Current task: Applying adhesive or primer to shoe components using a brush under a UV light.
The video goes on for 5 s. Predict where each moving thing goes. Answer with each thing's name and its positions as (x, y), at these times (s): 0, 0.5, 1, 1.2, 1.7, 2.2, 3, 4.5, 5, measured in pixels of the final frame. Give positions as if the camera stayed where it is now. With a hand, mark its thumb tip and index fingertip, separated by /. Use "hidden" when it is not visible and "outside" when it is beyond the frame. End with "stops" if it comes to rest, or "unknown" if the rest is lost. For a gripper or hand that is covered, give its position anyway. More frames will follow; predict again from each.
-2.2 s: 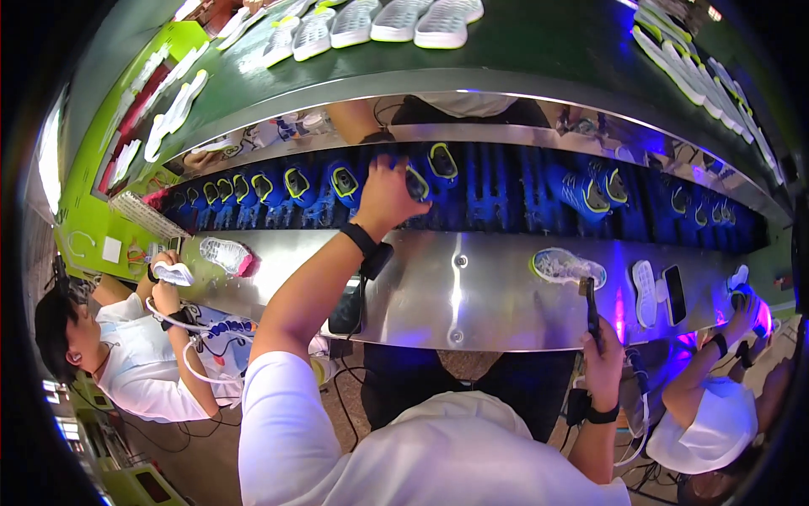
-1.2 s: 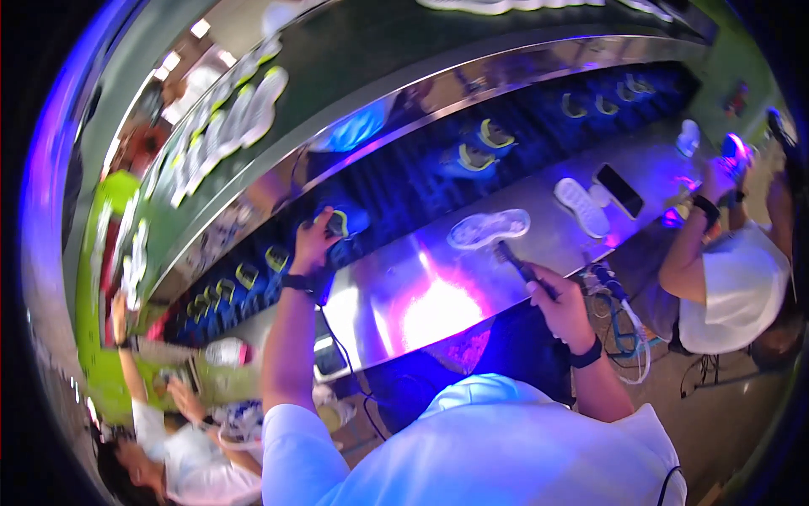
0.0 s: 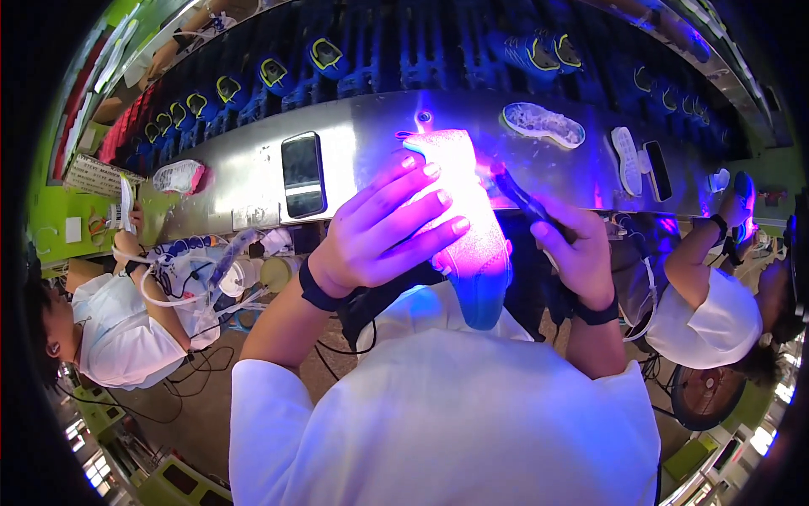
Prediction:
dark-handled brush: (521, 199) (548, 224) (545, 221) (539, 232) (530, 220) (536, 182) (524, 221) (528, 181) (508, 195)
blue shoe upper with lime collar: (465, 228) (485, 207) (478, 194) (467, 195) (439, 201) (466, 201) (452, 197) (433, 191) (405, 196)
left hand: (435, 232)/(462, 220) (452, 208)/(484, 194) (446, 211)/(475, 171) (433, 211)/(459, 167) (411, 222)/(425, 170) (461, 250)/(458, 181) (456, 214)/(459, 191) (401, 176)/(431, 180) (389, 191)/(433, 220)
right hand: (536, 229)/(532, 195) (557, 248)/(547, 221) (550, 244)/(543, 219) (544, 255)/(538, 228) (540, 245)/(537, 210) (546, 210)/(541, 180) (533, 240)/(529, 206) (552, 205)/(540, 170) (520, 210)/(508, 180)

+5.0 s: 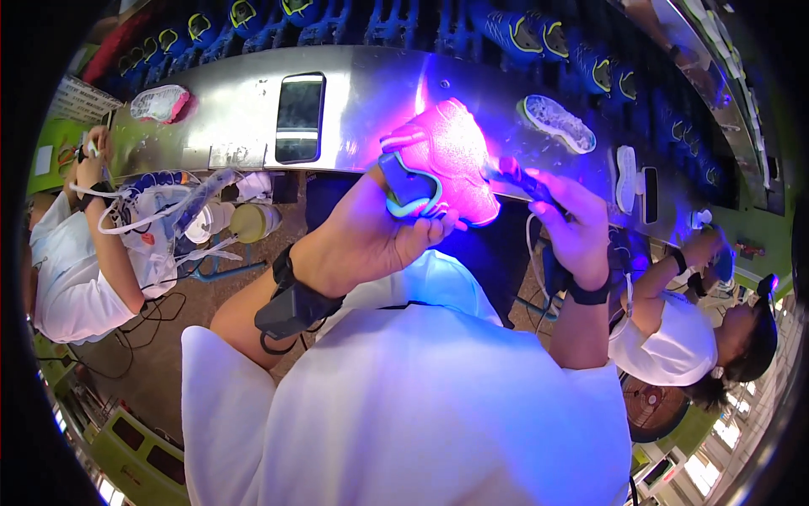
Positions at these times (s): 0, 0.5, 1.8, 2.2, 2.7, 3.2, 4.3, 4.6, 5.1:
dark-handled brush: (531, 187) (526, 189) (583, 177) (576, 185) (578, 176) (582, 185) (561, 179) (557, 171) (555, 236)
blue shoe upper with lime collar: (440, 164) (484, 124) outside stops
blue shoe upper with lime collar: (516, 34) (516, 34) (474, 14) (468, 4) outside stops
blue shoe upper with lime collar: (552, 39) (552, 39) (552, 39) (552, 39) (552, 39) (520, 44) (505, 200) (516, 227) (530, 217)
left hand: (413, 154)/(459, 197) (473, 160)/(463, 82) (519, 55)/(507, 16) (488, 21)/outside (497, 35)/outside (508, 69)/(524, 27) (452, 194)/(489, 158) (463, 223)/(500, 215) (485, 221)/(519, 216)
right hand: (539, 205)/(535, 173) (528, 210)/(534, 181) (575, 202)/(586, 182) (568, 210)/(579, 190) (571, 199)/(581, 180) (572, 208)/(579, 191) (559, 207)/(563, 182) (558, 200)/(566, 169) (560, 255)/(557, 226)

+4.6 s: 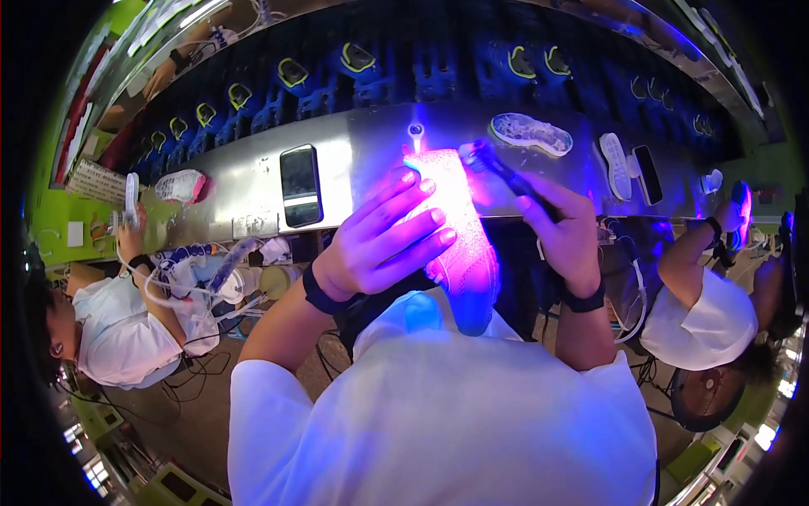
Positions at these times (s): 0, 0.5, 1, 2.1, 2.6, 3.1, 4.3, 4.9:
dark-handled brush: (512, 180) (534, 242) (533, 224) (529, 220) (525, 181) (519, 217) (532, 212) (505, 185)
blue shoe upper with lime collar: (458, 238) (479, 228) (470, 200) (439, 204) (469, 201) (457, 202) (448, 206) (428, 211)
left hand: (427, 247)/(450, 233) (452, 243)/(479, 230) (444, 215)/(467, 193) (414, 229)/(424, 178) (466, 248)/(462, 198) (456, 222)/(457, 200) (422, 188)/(443, 196) (402, 196)/(437, 214)
right hand: (520, 207)/(521, 175) (543, 258)/(535, 232) (541, 244)/(534, 222) (538, 242)/(534, 214) (534, 204)/(529, 182) (521, 236)/(520, 211) (549, 235)/(544, 206) (526, 214)/(525, 184)

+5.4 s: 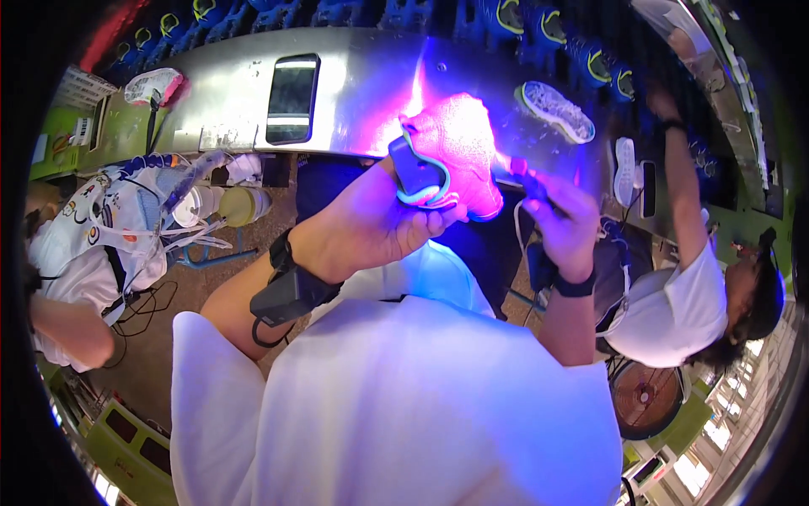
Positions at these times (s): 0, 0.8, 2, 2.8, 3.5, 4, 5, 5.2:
dark-handled brush: (533, 186) (550, 173) (569, 161) (573, 170) (568, 163) (556, 167) (554, 208) (545, 205)
blue shoe upper with lime collar: (449, 158) (448, 43) outside stops
blue shoe upper with lime collar: (507, 16) (507, 16) outside outside stops
blue shoe upper with lime collar: (550, 28) (550, 28) (550, 28) (526, 38) (498, 96) (529, 200) (535, 169) (523, 165)
left hand: (418, 139)/(463, 181) (454, 36)/(427, 21) (465, 14)/outside (496, 66)/(521, 19) (468, 139)/(471, 72) (466, 193)/(507, 183) (467, 167)/(519, 150) (455, 170)/(505, 140)
right hand: (526, 205)/(531, 174) (547, 192)/(552, 172) (562, 184)/(570, 163) (563, 192)/(573, 177) (569, 190)/(573, 165) (561, 188)/(571, 157) (557, 230)/(554, 208) (549, 228)/(544, 207)

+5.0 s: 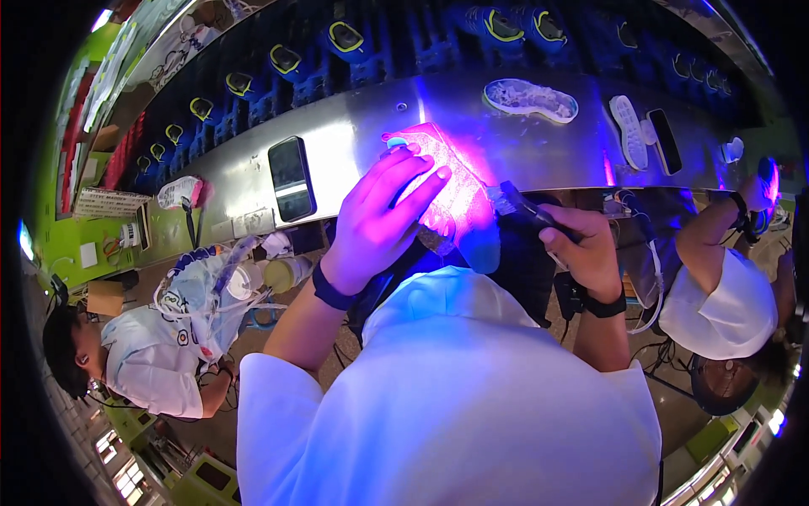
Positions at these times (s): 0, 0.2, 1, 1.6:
dark-handled brush: (533, 211) (526, 210) (520, 206) (516, 154)
blue shoe upper with lime collar: (453, 196) (447, 194) (413, 201) (442, 191)
left hand: (419, 207)/(450, 177) (414, 211)/(438, 170) (387, 223)/(390, 172) (443, 241)/(441, 187)
right hand: (543, 234)/(536, 210) (535, 234)/(528, 212) (533, 232)/(526, 200) (526, 178)/(522, 152)

